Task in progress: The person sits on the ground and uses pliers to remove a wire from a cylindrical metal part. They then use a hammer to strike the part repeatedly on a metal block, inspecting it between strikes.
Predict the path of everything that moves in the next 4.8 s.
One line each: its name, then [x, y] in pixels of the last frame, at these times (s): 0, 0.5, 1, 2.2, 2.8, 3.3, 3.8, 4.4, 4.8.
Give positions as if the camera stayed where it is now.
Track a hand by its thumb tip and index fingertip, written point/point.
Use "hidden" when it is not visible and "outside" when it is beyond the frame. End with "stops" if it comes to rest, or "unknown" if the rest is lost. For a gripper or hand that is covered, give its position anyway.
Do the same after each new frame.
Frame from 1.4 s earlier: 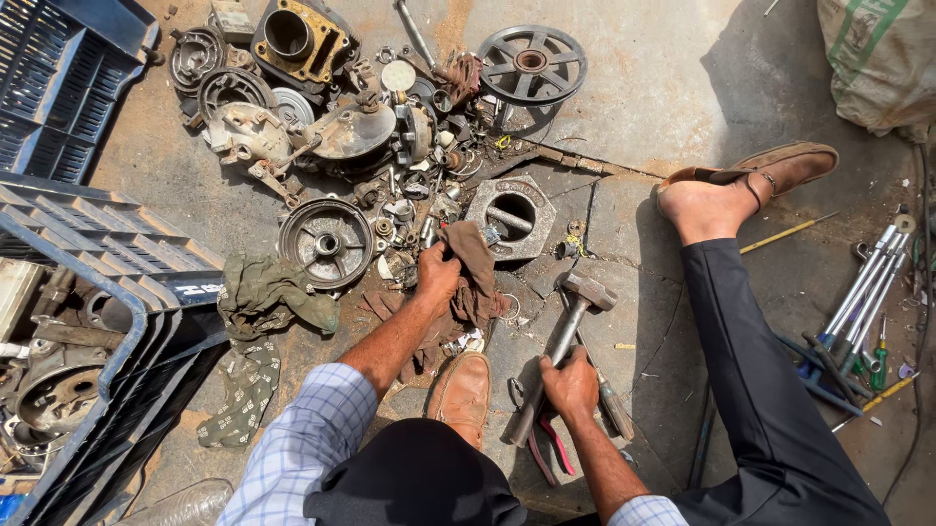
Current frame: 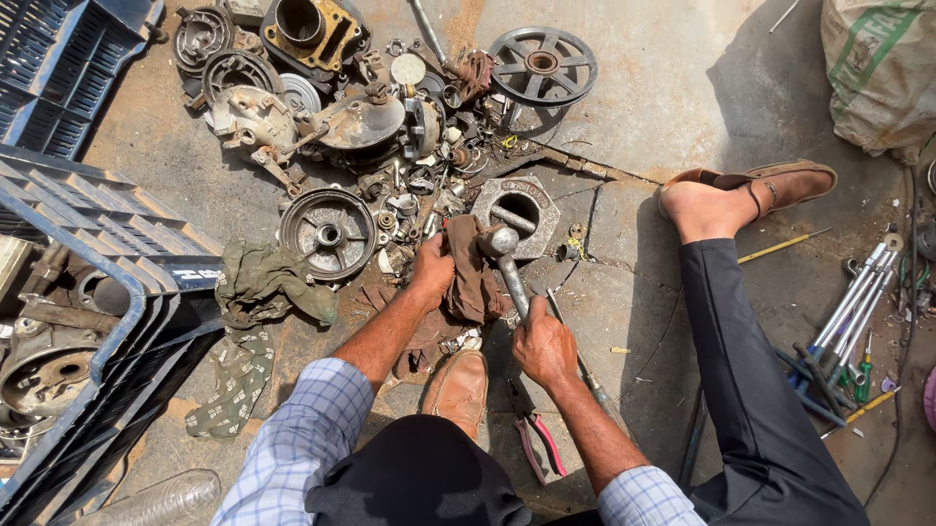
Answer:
metal-handled sledge hammer: [507, 264] [508, 259] [508, 261] [521, 244] [598, 222] [500, 248] [540, 233] [580, 236] [530, 236]
left hand: [461, 250]/[462, 231] [451, 261]/[455, 232] [463, 261]/[469, 219] [475, 255]/[464, 231] [481, 256]/[467, 231] [473, 259]/[461, 231] [473, 250]/[461, 221] [468, 249]/[461, 219] [481, 249]/[464, 225]
right hand: [523, 326]/[536, 314] [522, 318]/[535, 307] [519, 321]/[534, 306] [516, 300]/[533, 294] [566, 291]/[570, 292] [514, 289]/[528, 299] [532, 277]/[533, 279] [553, 278]/[557, 269] [540, 267]/[541, 296]

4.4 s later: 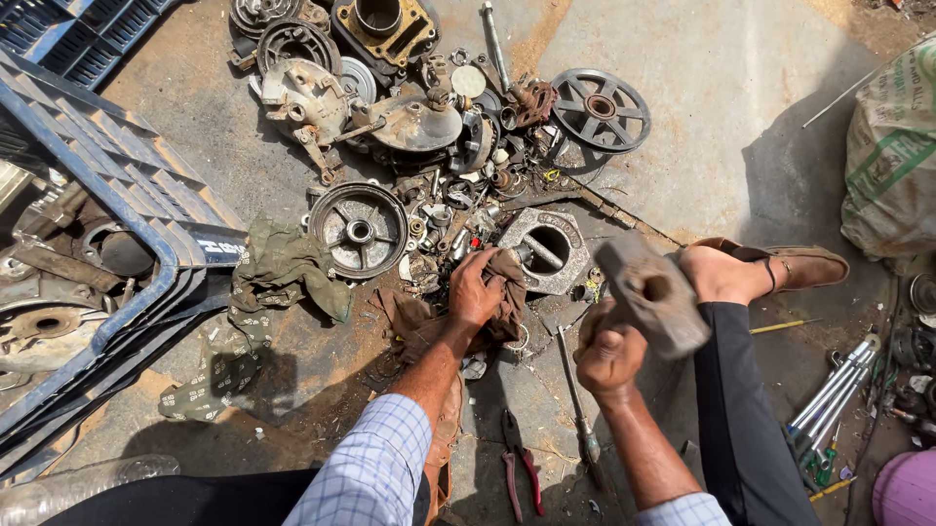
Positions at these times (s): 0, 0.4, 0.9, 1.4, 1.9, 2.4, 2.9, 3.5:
metal-handled sledge hammer: [641, 300] [570, 281] [541, 278] [749, 323] [877, 342] [804, 249] [573, 308] [564, 393]
brown rag wrapped around a metal part: [507, 291] [511, 294] [508, 291] [509, 290] [508, 290] [507, 290] [505, 290] [515, 310]
left hand: [496, 276]/[496, 246] [511, 280]/[499, 253] [504, 277]/[497, 249] [502, 276]/[496, 247] [502, 276]/[497, 248] [504, 275]/[497, 248] [496, 279]/[493, 247] [513, 293]/[527, 261]
right hand: [610, 337]/[605, 325] [578, 315]/[567, 341] [563, 303]/[567, 307] [655, 346]/[642, 320] [765, 375]/[724, 326] [714, 341]/[680, 328] [572, 349]/[564, 372] [539, 407]/[543, 427]

